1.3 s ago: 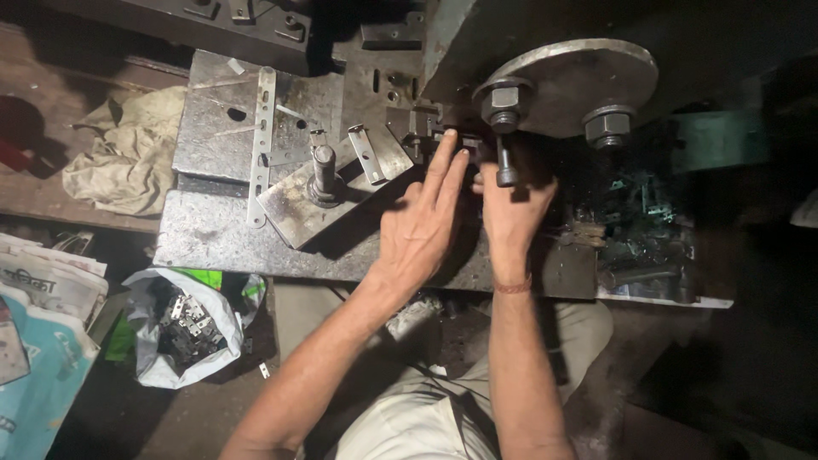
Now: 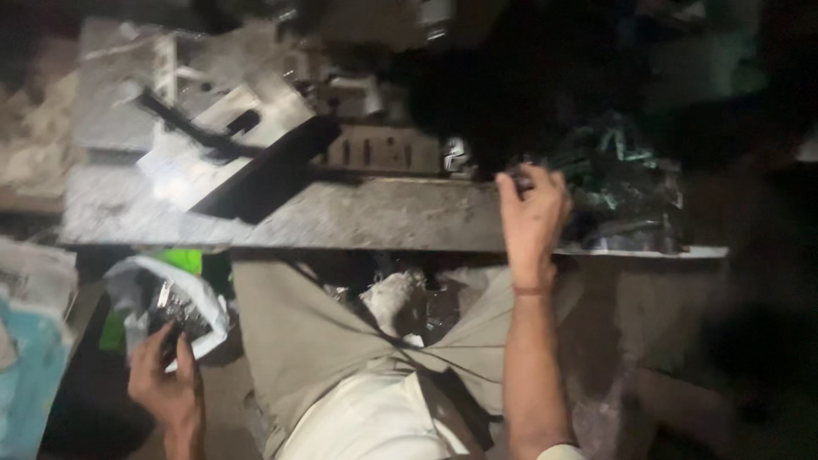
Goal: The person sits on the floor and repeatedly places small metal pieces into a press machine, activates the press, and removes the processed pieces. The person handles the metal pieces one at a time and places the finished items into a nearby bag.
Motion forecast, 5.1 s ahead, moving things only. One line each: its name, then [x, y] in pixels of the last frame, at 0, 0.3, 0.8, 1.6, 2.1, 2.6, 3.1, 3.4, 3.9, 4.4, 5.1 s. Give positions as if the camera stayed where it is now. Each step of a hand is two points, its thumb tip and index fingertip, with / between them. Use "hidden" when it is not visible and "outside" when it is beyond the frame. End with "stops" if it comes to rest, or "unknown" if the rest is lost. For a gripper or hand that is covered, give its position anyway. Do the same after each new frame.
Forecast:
flat perforated metal strip: [520, 178] [574, 151] [389, 260] [457, 84] [419, 91] [377, 98] [360, 62] [408, 106] [475, 196] [454, 155] [402, 86]
small dark metal piece: [170, 345] [176, 298] hidden hidden hidden hidden hidden hidden hidden hidden hidden
left hand: [184, 338]/[175, 327] [185, 291]/[173, 281] [361, 277]/[350, 231] [391, 211]/[376, 170] [388, 207]/[375, 169] [376, 203]/[364, 164] [372, 207]/[366, 177] [369, 209]/[367, 186] [374, 178]/[399, 149] [363, 226]/[365, 192] [376, 180]/[383, 140]
right hand: [500, 178]/[519, 168] [568, 156]/[581, 149] [427, 261]/[436, 253] [449, 103]/[461, 106] [461, 103]/[465, 111] [382, 129]/[384, 98] [370, 85]/[370, 54] [420, 139]/[425, 114] [495, 211]/[490, 195] [476, 170]/[491, 162] [452, 111]/[488, 103]

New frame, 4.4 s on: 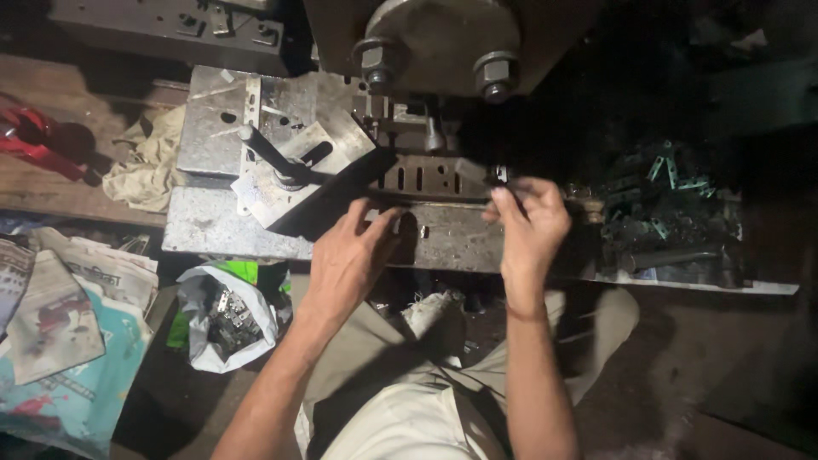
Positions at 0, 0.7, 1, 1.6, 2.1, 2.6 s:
flat perforated metal strip: [478, 175] [430, 113] [426, 111] [420, 107] hidden hidden
left hand: [391, 241]/[394, 210] [404, 199]/[411, 162] [409, 186]/[413, 153] [396, 183]/[411, 113] [391, 176]/[406, 109] [390, 174]/[404, 106]
right hand: [499, 189]/[513, 181] [476, 134]/[511, 127] [469, 126]/[468, 132] [445, 111]/[455, 123] [449, 123]/[453, 121] [516, 186]/[548, 159]

